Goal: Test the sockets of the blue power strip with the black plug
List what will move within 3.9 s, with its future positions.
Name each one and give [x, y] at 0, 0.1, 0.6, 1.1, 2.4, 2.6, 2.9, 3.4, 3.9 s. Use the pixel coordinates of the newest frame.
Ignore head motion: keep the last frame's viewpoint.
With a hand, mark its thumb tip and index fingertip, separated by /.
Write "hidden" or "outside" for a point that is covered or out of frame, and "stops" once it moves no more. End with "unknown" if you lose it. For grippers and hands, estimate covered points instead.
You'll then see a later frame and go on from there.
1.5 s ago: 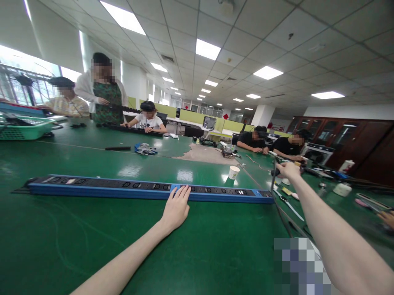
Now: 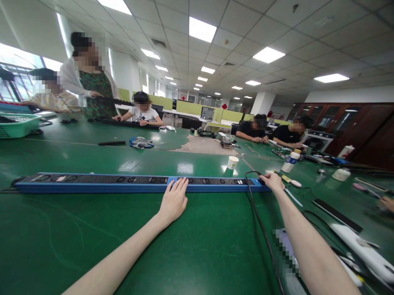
black plug with cable: [262, 179] [263, 179] [267, 172] [273, 177] [251, 154] [216, 162] [179, 178] [70, 209] [70, 208]
left hand: [185, 195]/[191, 180] [184, 195]/[191, 180] [185, 195]/[191, 180] [185, 195]/[191, 180] [183, 187]/[190, 172] [188, 173]/[191, 156] [178, 183]/[183, 173] [79, 205]/[74, 206] [79, 206]/[72, 208]
right hand: [261, 176]/[264, 177] [262, 176]/[265, 179] [266, 172]/[271, 174] [273, 175]/[276, 179] [248, 154]/[249, 150] [213, 166]/[211, 160] [193, 177]/[191, 166] [221, 181]/[220, 178] [222, 181]/[219, 179]

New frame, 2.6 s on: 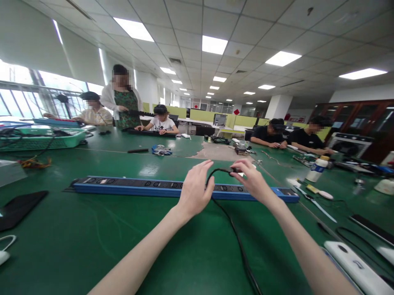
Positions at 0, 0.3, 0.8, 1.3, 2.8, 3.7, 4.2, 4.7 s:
black plug with cable: [236, 170] [204, 185] [113, 207] [113, 207] [116, 178] [117, 179] [117, 178] [141, 175]
left hand: [211, 180]/[214, 165] [204, 189]/[207, 180] [120, 205]/[115, 205] [120, 206]/[113, 207] [126, 175]/[113, 176] [125, 177]/[113, 178] [125, 176]/[117, 173] [143, 171]/[142, 171]
right hand: [234, 174]/[231, 168] [216, 184]/[213, 174] [240, 188]/[238, 186] stops

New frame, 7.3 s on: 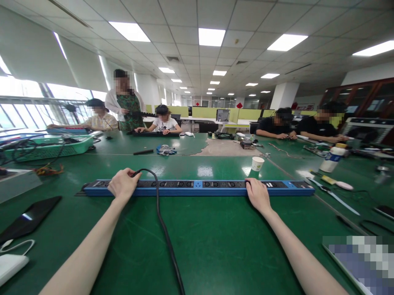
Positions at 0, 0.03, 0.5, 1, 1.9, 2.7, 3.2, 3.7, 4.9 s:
black plug with cable: [131, 175] [131, 175] [134, 174] [133, 175] [133, 177] [132, 174] [142, 176] stops
left hand: [142, 172]/[135, 174] [142, 172]/[135, 174] [142, 172]/[136, 174] [141, 173]/[135, 174] [141, 176]/[136, 175] [138, 171]/[134, 171] [148, 174]/[142, 175] [149, 175]/[142, 175] [149, 177]/[145, 178]
right hand: [249, 184]/[246, 181] [249, 183]/[246, 181] outside outside [245, 187]/[242, 180] [248, 188]/[246, 180] stops

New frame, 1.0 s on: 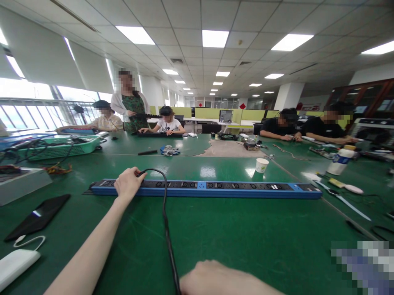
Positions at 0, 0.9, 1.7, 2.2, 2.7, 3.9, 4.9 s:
black plug with cable: [138, 175] [138, 176] [137, 173] [147, 176] [147, 175] [148, 176] [155, 176]
left hand: [146, 173]/[140, 174] [146, 176]/[141, 175] [144, 171]/[139, 171] [153, 174]/[147, 175] [154, 175]/[147, 175] [154, 177]/[150, 178] [161, 167]/[160, 174]
right hand: outside [250, 188]/[247, 182] [253, 190]/[250, 182] stops

